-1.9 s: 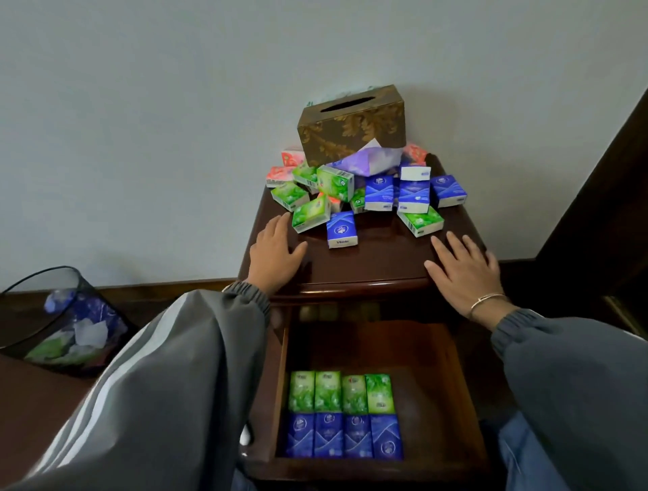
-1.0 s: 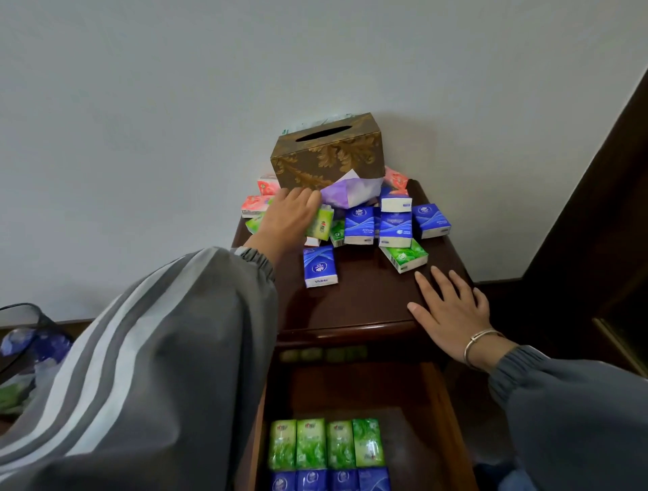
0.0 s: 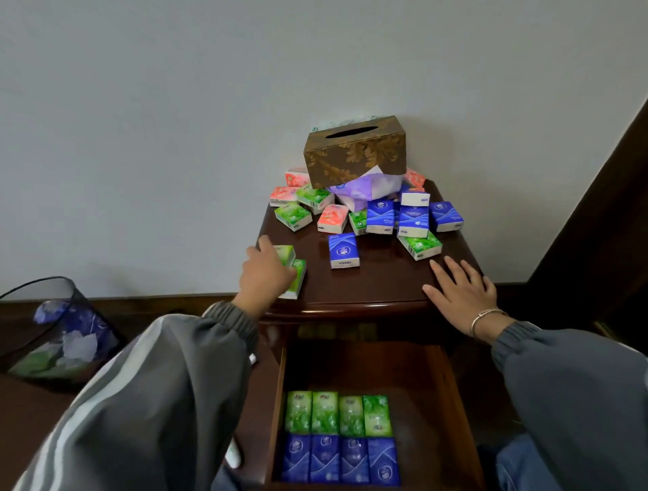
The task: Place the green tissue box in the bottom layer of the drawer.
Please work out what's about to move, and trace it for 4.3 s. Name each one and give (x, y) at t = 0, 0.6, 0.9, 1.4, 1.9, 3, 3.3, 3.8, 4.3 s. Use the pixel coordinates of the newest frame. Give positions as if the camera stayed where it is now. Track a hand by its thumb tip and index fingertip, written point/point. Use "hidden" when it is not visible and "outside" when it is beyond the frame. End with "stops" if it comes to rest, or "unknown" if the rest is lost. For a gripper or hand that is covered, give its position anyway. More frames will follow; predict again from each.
green tissue pack: (285, 254) (289, 259) (287, 259) (287, 260) (289, 260) (295, 395) (296, 386) (293, 384) (301, 386)
green tissue pack: (295, 279) (304, 271) (303, 268) (304, 271) (305, 269) (312, 395) (313, 386) (310, 383) (318, 386)
blue tissue pack: (414, 196) (414, 196) (410, 191) (367, 213) (337, 238) (413, 434) (415, 439) (424, 447) (436, 470)
blue tissue pack: (343, 250) (343, 250) (343, 250) (343, 250) (335, 258) (408, 457) (410, 464) stops
left hand: (296, 267)/(267, 243) (307, 283)/(287, 255) (307, 282)/(287, 253) (307, 280)/(287, 253) (307, 280)/(287, 252) (317, 399)/(294, 376) (316, 389)/(295, 367) (313, 386)/(294, 367) (320, 388)/(302, 369)
right hand: (425, 283)/(433, 261) (419, 230)/(437, 218) (393, 193)/(427, 184) (359, 225)/(375, 199) (327, 251)/(354, 224) (402, 456)/(425, 418) (400, 456)/(422, 438) (427, 454)/(431, 430) (438, 465)/(430, 435)

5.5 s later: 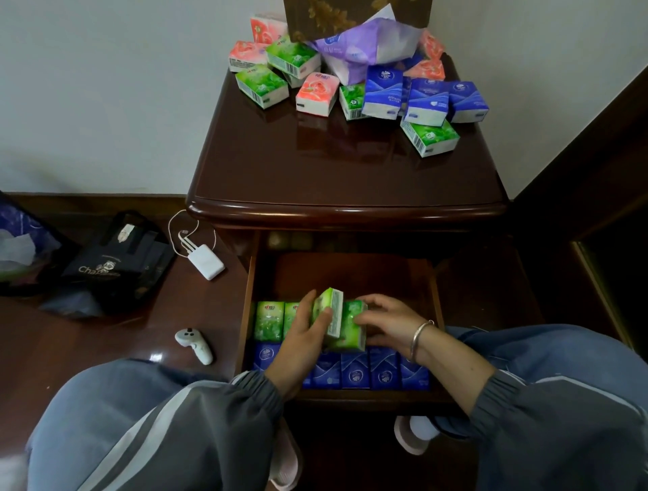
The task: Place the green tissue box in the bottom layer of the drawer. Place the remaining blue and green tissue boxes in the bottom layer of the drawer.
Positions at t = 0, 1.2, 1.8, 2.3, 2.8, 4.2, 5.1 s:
green tissue pack: (328, 310) (329, 323) stops
blue tissue pack: (427, 101) (427, 101) (427, 101) (427, 101) (438, 91) (277, 143) (272, 145)
blue tissue pack: (383, 92) (383, 92) (383, 92) (383, 92) (383, 92) (287, 159) (276, 168)
green tissue pack: (352, 100) (352, 100) (352, 100) (352, 100) (352, 100) (352, 100) (357, 132)
left hand: (329, 307)/(318, 288) (326, 320)/(322, 300) (324, 287)/(333, 263) (344, 184)/(341, 162) (462, 104)/(424, 76) (292, 160)/(252, 126) (285, 167)/(245, 133)
right hand: (351, 319)/(350, 301) (349, 330)/(353, 291) (397, 284)/(385, 268) (461, 185)/(484, 162) (459, 185)/(482, 157) (460, 187)/(479, 160) (355, 155)/(352, 146)

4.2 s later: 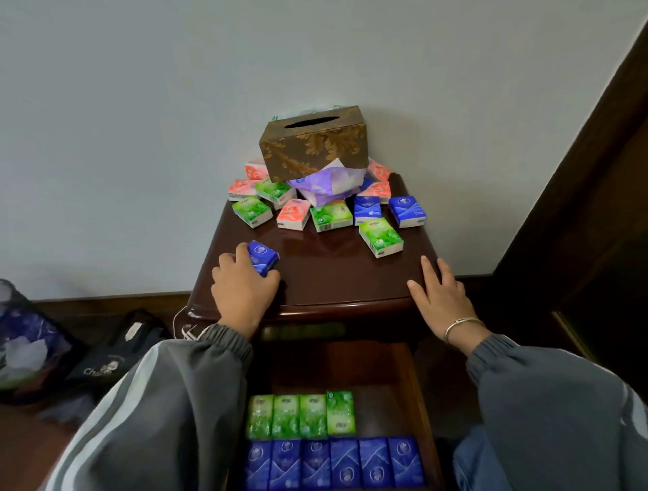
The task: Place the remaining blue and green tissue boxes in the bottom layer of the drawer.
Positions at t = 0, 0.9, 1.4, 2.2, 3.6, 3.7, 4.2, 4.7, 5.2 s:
blue tissue pack: (261, 256) (258, 257) (256, 257) (258, 260) (257, 382) (256, 382) (258, 381) (261, 382) (263, 385)
blue tissue pack: (269, 267) (260, 275) (258, 274) (258, 277) (275, 382) (274, 382) (276, 381) (279, 383) (279, 386)
green tissue pack: (331, 215) (322, 243) (348, 263) (327, 280) (368, 418) (367, 418) (364, 411) stops
green tissue pack: (381, 237) (381, 237) (377, 230) (336, 270) (382, 393) (385, 397) (385, 394) (390, 395) (390, 401)
left hand: (272, 270)/(242, 246) (268, 274)/(236, 251) (266, 273)/(233, 250) (264, 276)/(238, 248) (276, 385)/(256, 375) (275, 384)/(254, 376) (276, 383)/(256, 376) (278, 384)/(259, 378) (280, 388)/(262, 382)
right hand: (410, 281)/(425, 256) (321, 263)/(320, 255) (368, 240)/(391, 224) (328, 290)/(330, 256) (369, 404)/(384, 382) (370, 408)/(386, 387) (374, 414)/(381, 378) (388, 413)/(387, 382) (391, 406)/(389, 388)

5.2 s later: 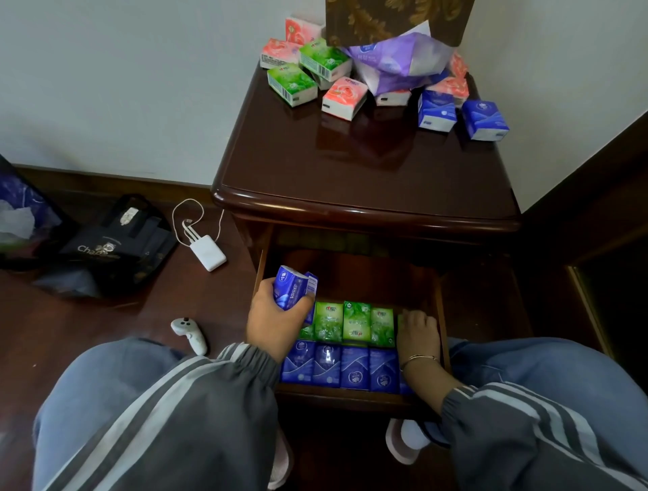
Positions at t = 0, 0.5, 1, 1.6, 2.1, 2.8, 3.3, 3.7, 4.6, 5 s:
blue tissue pack: (290, 286) (294, 284) (300, 299) (310, 318) (334, 349) (334, 365) (331, 365) (331, 363) stops
blue tissue pack: (310, 290) (315, 289) (318, 308) (346, 331) (363, 359) (355, 363) stops
left hand: (311, 292)/(291, 283) (315, 291)/(296, 281) (320, 306)/(300, 295) (319, 301)/(333, 318) (351, 352)/(327, 328) (322, 359)/(333, 346) (317, 373)/(334, 344) (318, 375)/(332, 352) (392, 166)/(392, 151) (515, 114)/(511, 88)
right hand: (408, 326)/(407, 310) (410, 351)/(407, 301) (402, 322)/(395, 309) (354, 338)/(352, 337) (372, 370)/(370, 366) (367, 375)/(371, 363) (356, 378)/(361, 354) (353, 375)/(361, 355) (475, 177)/(504, 163) (481, 183)/(510, 163)

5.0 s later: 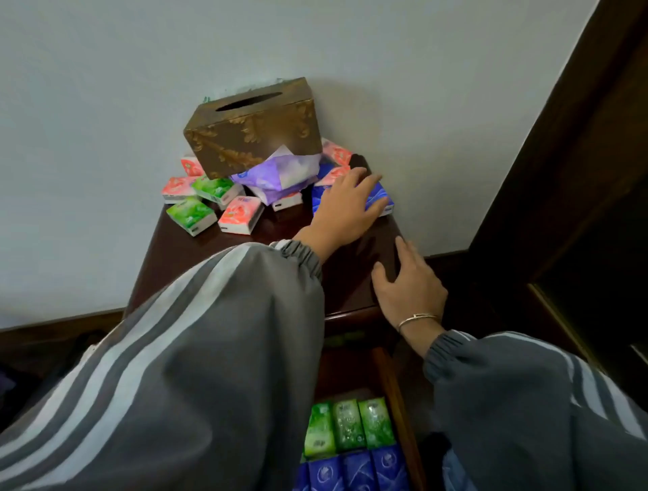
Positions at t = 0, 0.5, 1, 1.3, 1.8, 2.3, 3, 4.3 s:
blue tissue pack: (379, 198) (353, 211) (335, 240) (318, 260) (285, 293) (332, 440) (353, 453) (363, 477)
blue tissue pack: (319, 197) (302, 211) (300, 247) (299, 273) (296, 331) (337, 486) (404, 426) (385, 474)
left hand: (384, 197)/(377, 173) (376, 210)/(353, 196) (351, 252)/(329, 224) (332, 282)/(313, 247) (303, 316)/(289, 286) (331, 432)/(346, 431) (365, 471)/(364, 431) (345, 480)/(356, 455)
right hand: (378, 263)/(401, 235) (380, 267)/(399, 237) (382, 266)/(400, 238) (384, 265)/(400, 238) (387, 279)/(402, 248) outside/(324, 451) (416, 428)/(414, 418) (402, 458)/(398, 452)

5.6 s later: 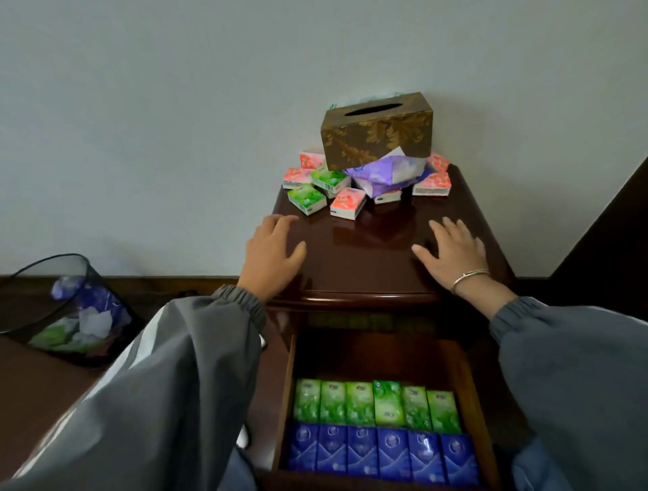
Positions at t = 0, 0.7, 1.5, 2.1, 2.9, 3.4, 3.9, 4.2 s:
green tissue pack: (330, 179) (334, 180) (338, 255) (436, 392) (451, 382) (442, 394) stops
green tissue pack: (307, 198) (307, 198) (318, 279) (414, 409) stops
left hand: (301, 242)/(296, 219) (348, 181)/(321, 171) (347, 273)/(323, 242) (443, 432)/(422, 367) (411, 407)/(412, 381) (406, 411)/(408, 383) (405, 417)/(409, 383) (409, 422)/(409, 387)
right hand: (416, 245)/(433, 223) (412, 251)/(427, 228) (426, 242)/(429, 239) (437, 401)/(436, 393) (451, 387)/(466, 375) (448, 392)/(445, 382) (453, 408)/(448, 394) (443, 415)/(441, 409)

